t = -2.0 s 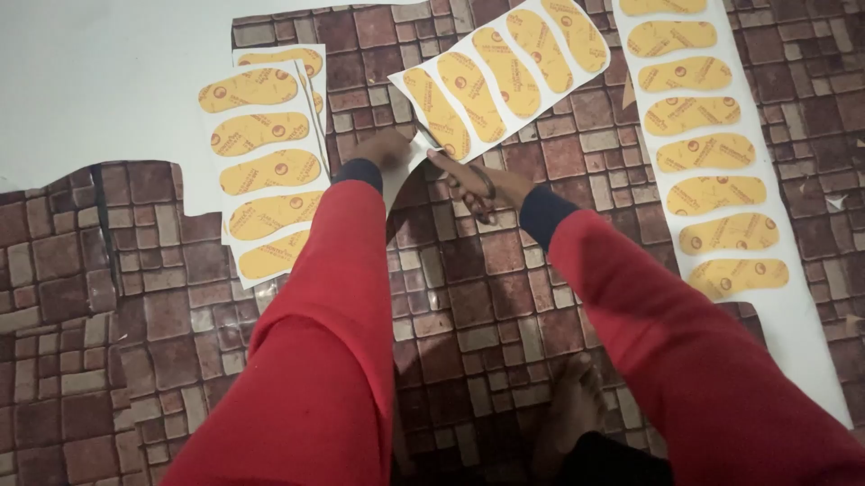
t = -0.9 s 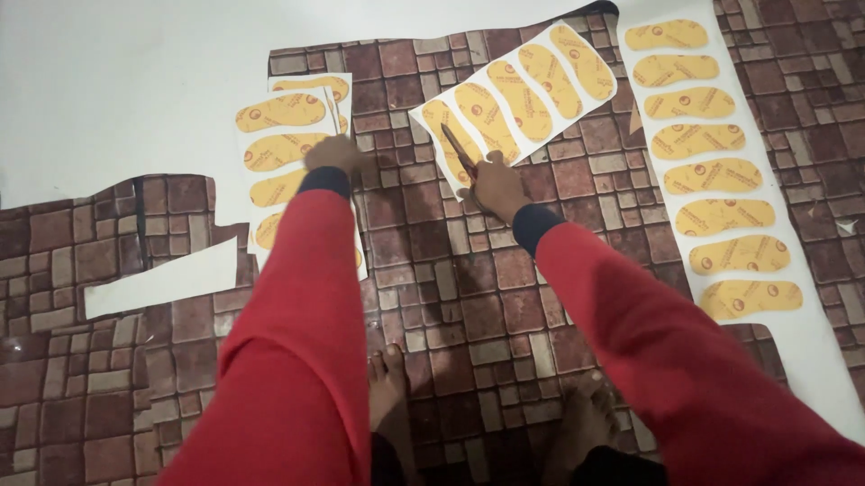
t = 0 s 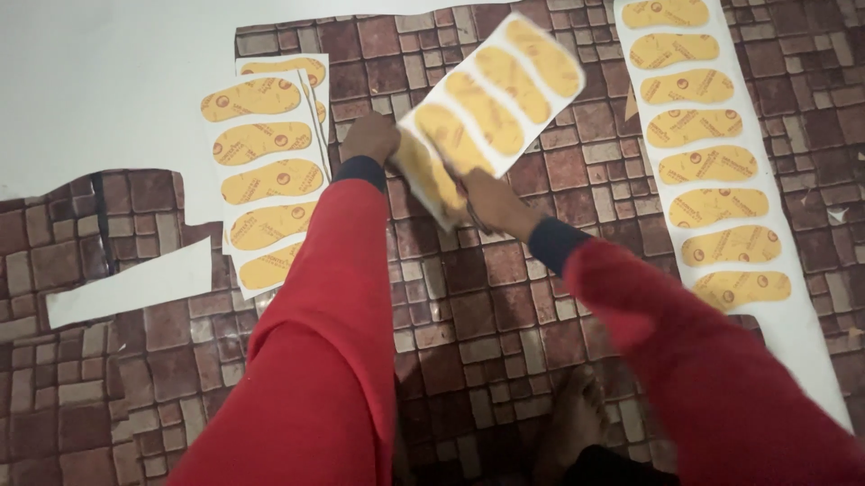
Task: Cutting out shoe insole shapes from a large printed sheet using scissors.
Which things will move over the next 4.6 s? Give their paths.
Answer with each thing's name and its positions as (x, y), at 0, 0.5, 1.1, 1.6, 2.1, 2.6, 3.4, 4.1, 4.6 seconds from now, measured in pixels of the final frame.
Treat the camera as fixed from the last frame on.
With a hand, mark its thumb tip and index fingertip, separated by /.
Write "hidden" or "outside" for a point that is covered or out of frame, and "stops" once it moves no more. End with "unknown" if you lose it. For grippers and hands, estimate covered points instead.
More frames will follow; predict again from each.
metal scissors: (462, 189) (529, 147) (482, 129) (369, 148) (623, 140) (697, 200) (608, 116) (626, 76) (606, 41)
short sheet with five yellow insoles: (487, 111) (475, 140) (401, 133) (291, 166) (275, 173) stops
left hand: (388, 132)/(383, 138) (424, 152)/(391, 129) (358, 143)/(351, 120) (229, 198)/(203, 193) (536, 157)/(526, 154) (604, 192)/(592, 189) (607, 58)/(597, 59) (568, 54)/(562, 38) (607, 2)/outside
right hand: (445, 209)/(462, 198) (505, 166)/(525, 162) (443, 156)/(454, 163) (356, 177)/(363, 150) (614, 156)/(625, 134) (696, 230)/(702, 222) (663, 106)/(649, 89) (615, 40)/(599, 84) (587, 43)/(599, 35)

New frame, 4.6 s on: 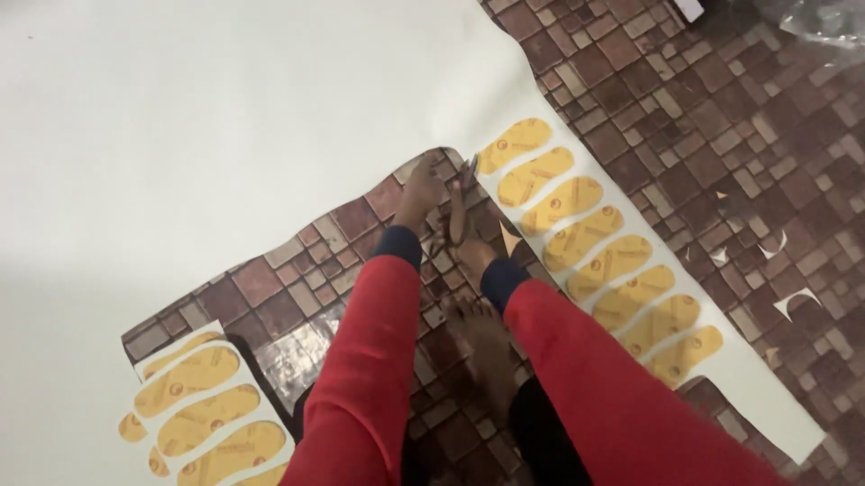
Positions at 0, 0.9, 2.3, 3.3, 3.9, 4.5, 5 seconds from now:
metal scissors: (458, 203) (454, 190) (458, 143) (479, 139) (498, 126) (520, 109) (526, 153)
left hand: (443, 172)/(444, 155) (454, 127)/(444, 129) (463, 131)/(444, 121) (451, 111)/(449, 126) (447, 113)/(443, 125) (447, 119)/(445, 131) (503, 203)/(492, 177)
right hand: (441, 215)/(450, 194) (438, 235)/(448, 230) (543, 239)/(545, 238) (482, 133)/(462, 154) (501, 110)/(480, 136) (521, 87)/(503, 118) (503, 163)/(509, 173)

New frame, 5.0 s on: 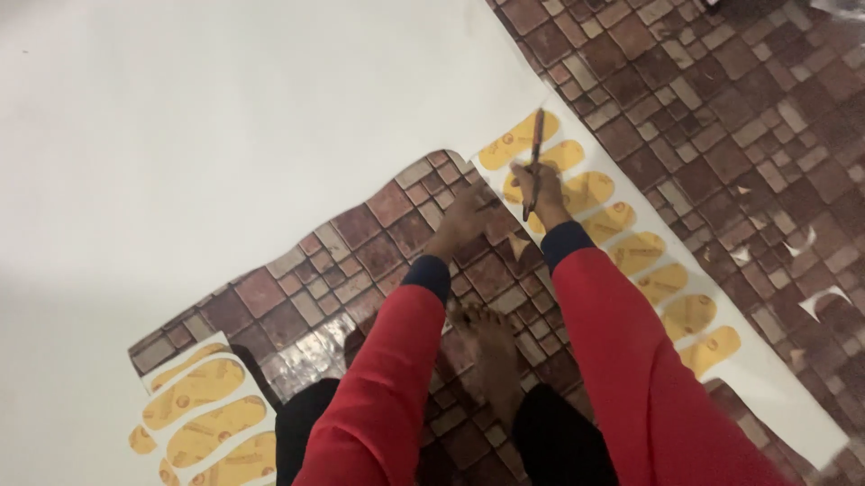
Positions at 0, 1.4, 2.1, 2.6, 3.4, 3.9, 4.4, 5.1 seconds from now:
metal scissors: (535, 155) (669, 308) (730, 388) (786, 481) (783, 466) (787, 460) (753, 422) outside
long sheet with eight yellow insoles: (619, 240) (619, 240) (619, 240) (602, 249) (605, 254) (607, 255) (607, 263) (614, 278)
left hand: (510, 212)/(498, 183) (590, 315)/(584, 294) (686, 401)/(682, 373) (702, 417)/(703, 388) (730, 429)/(712, 387) (744, 429)/(712, 382) (750, 445)/(715, 383) (759, 477)/(725, 404)
right hand: (510, 166)/(518, 176) (653, 333)/(667, 331) (707, 389)/(689, 388) (801, 478)/(749, 449) (787, 466)/(725, 445) (813, 470)/(742, 434) (761, 420)/(716, 401) outside/(794, 460)

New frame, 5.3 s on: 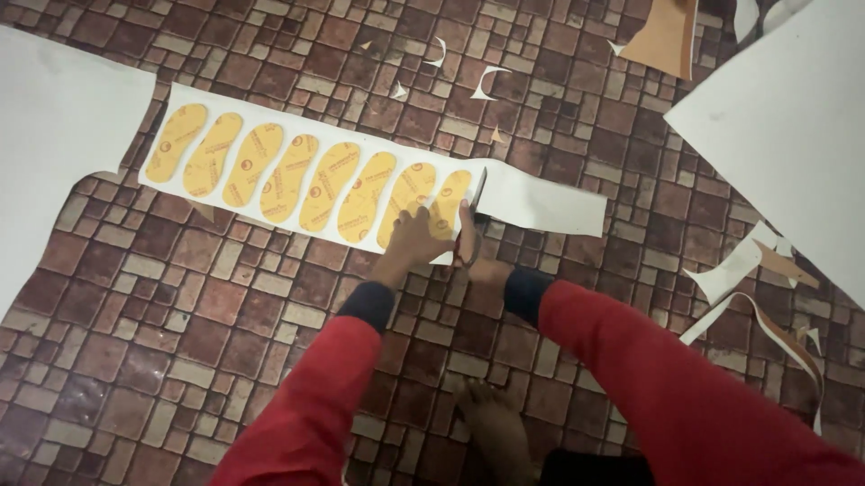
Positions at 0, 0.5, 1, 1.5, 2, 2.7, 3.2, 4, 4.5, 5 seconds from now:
metal scissors: (473, 211) (475, 209) (481, 210) (472, 245) (467, 261) (459, 262) (443, 258) (407, 245) (424, 250) (405, 252)
long sheet with eight yellow insoles: (309, 184) (312, 184) (313, 187) (295, 202) (294, 207) (289, 211) (290, 216) (275, 212) (302, 222) (297, 223)
white offcut with thin tail: (543, 203) (543, 203) (543, 203) (520, 214) (508, 264) stops
left hand: (464, 248)/(426, 218) (464, 247)/(427, 219) (462, 252)/(427, 221) (422, 296)/(397, 254) (428, 296)/(409, 261) (408, 306)/(396, 270) (409, 312)/(391, 270) (424, 330)/(388, 281) (364, 257)/(346, 235) (357, 264)/(346, 237)
right hand: (451, 187)/(460, 213) (450, 229)/(452, 242) (471, 209)/(465, 235) (456, 248)/(468, 276) (453, 272)/(469, 300) (446, 267)/(471, 289) (427, 267)/(450, 284) (383, 258)/(403, 248) (408, 265)/(426, 263) (382, 268)/(403, 267)

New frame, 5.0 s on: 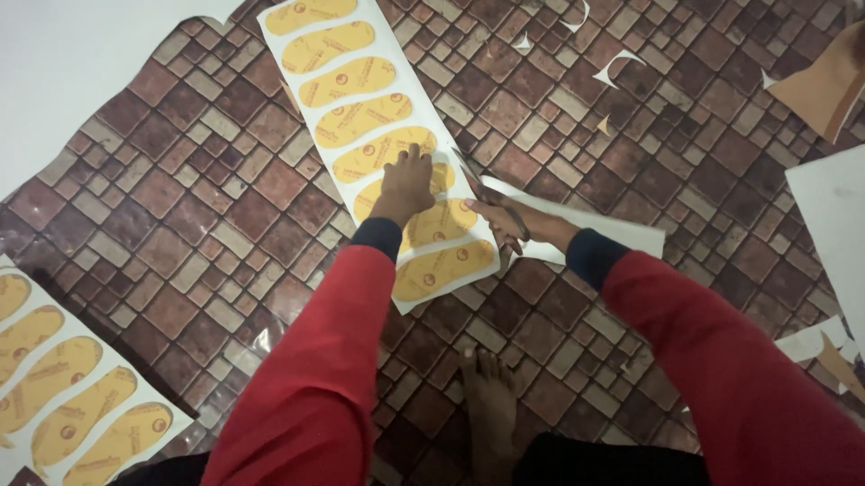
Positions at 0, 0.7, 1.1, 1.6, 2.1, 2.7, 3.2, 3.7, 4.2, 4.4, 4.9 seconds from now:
metal scissors: (484, 197) (471, 189) (467, 187) (463, 177) (454, 163) (444, 157) (436, 149) (425, 135) (427, 126) (426, 123) (416, 120)
long sheet with eight yellow insoles: (374, 136) (369, 140) (368, 141) (367, 144) (366, 145) (365, 150) (364, 152) (363, 156) (375, 162) (378, 161) (372, 175)
left hand: (425, 194)/(424, 164) (420, 200)/(419, 168) (416, 199)/(417, 167) (417, 203)/(417, 170) (412, 204)/(414, 170) (405, 209)/(410, 173) (402, 213)/(408, 177) (402, 221)/(411, 183) (379, 151)/(377, 122) (381, 154)/(384, 121) (376, 169)/(381, 140)
right hand: (459, 202)/(472, 213) (441, 201)/(469, 211) (431, 196)/(459, 222) (446, 176)/(460, 213) (431, 172)/(455, 176) (418, 160)/(450, 189) (407, 144)/(432, 158) (399, 123)/(418, 136) (412, 135)/(425, 151) (405, 127)/(419, 148) (391, 118)/(413, 145)

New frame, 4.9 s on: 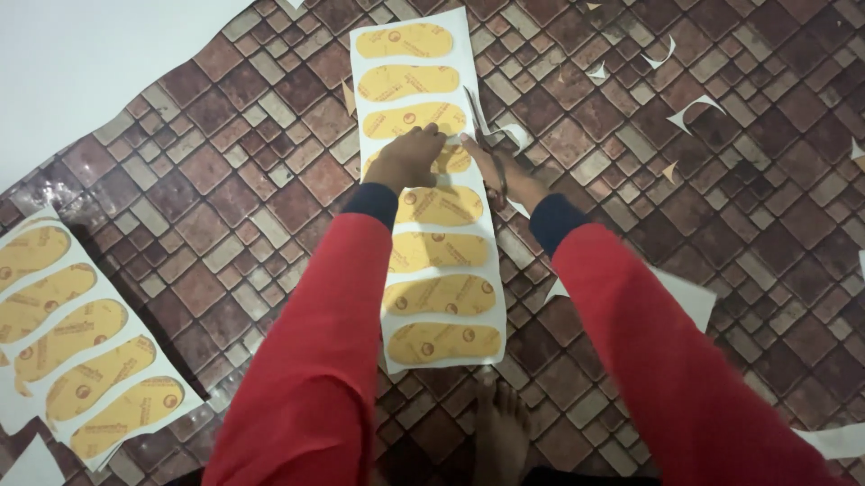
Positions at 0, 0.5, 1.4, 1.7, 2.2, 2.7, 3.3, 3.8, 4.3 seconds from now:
metal scissors: (482, 138) (474, 123) (470, 112) (469, 107) (458, 64) (468, 76) (486, 131) (540, 107) (400, 162)
long sheet with eight yellow insoles: (423, 184) (418, 182) (420, 198) (420, 201) (417, 205) (416, 212) (412, 200) (410, 187) (382, 153)
left hand: (429, 178)/(438, 149) (418, 178)/(435, 145) (424, 195)/(440, 160) (423, 198)/(438, 164) (424, 204)/(436, 168) (424, 211)/(438, 170) (426, 210)/(408, 174) (438, 254)/(434, 192) (408, 252)/(360, 217)
right hand: (460, 133)/(472, 161) (457, 113)/(467, 140) (438, 99)/(458, 122) (441, 91)/(458, 114) (414, 48)/(445, 87) (435, 67)/(461, 108) (479, 133)/(483, 138) (536, 123)/(544, 119) (406, 193)/(411, 178)

